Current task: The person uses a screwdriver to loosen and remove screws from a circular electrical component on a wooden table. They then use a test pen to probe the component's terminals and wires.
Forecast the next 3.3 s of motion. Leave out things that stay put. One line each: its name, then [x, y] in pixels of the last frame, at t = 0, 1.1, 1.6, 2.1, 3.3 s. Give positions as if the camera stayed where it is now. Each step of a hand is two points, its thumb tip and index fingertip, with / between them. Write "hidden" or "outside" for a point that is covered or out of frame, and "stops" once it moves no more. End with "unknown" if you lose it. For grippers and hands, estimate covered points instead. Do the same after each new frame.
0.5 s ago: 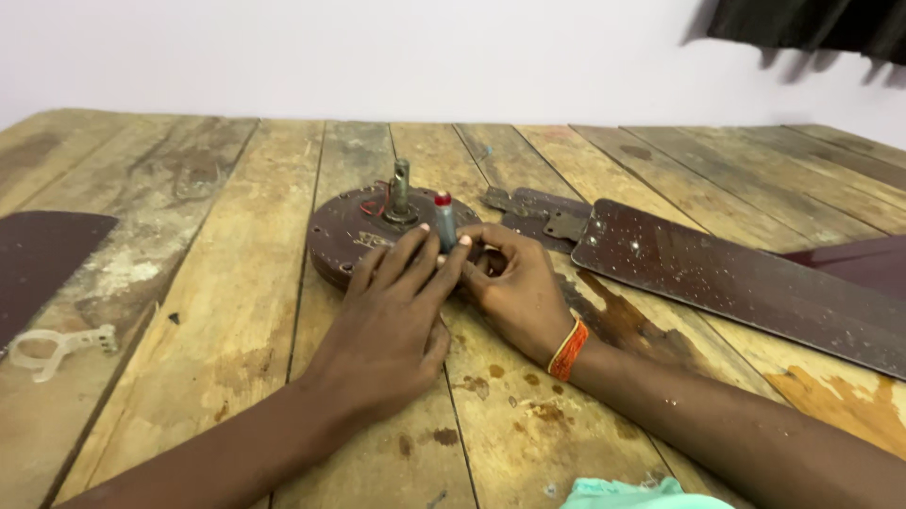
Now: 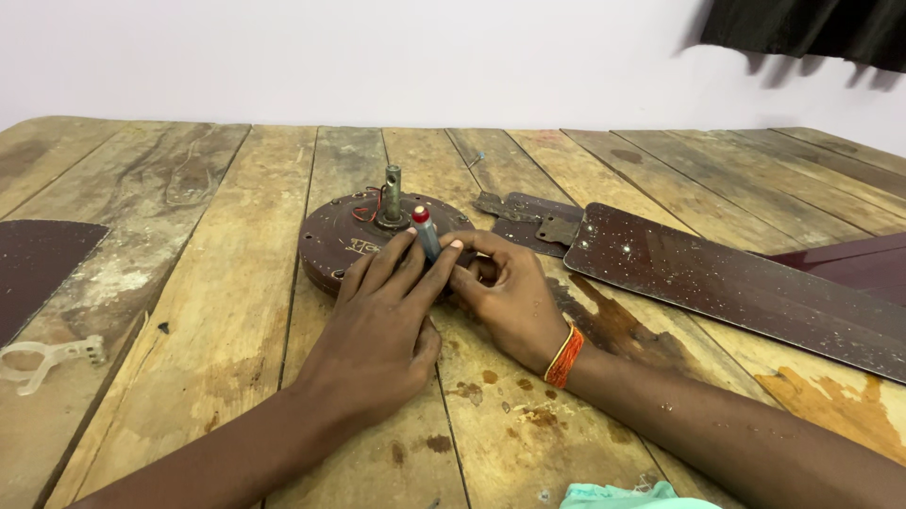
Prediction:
right hand: [446, 270]/[435, 243] [447, 266]/[446, 248] [451, 272]/[443, 245] [449, 271]/[439, 244] [451, 270]/[454, 234]

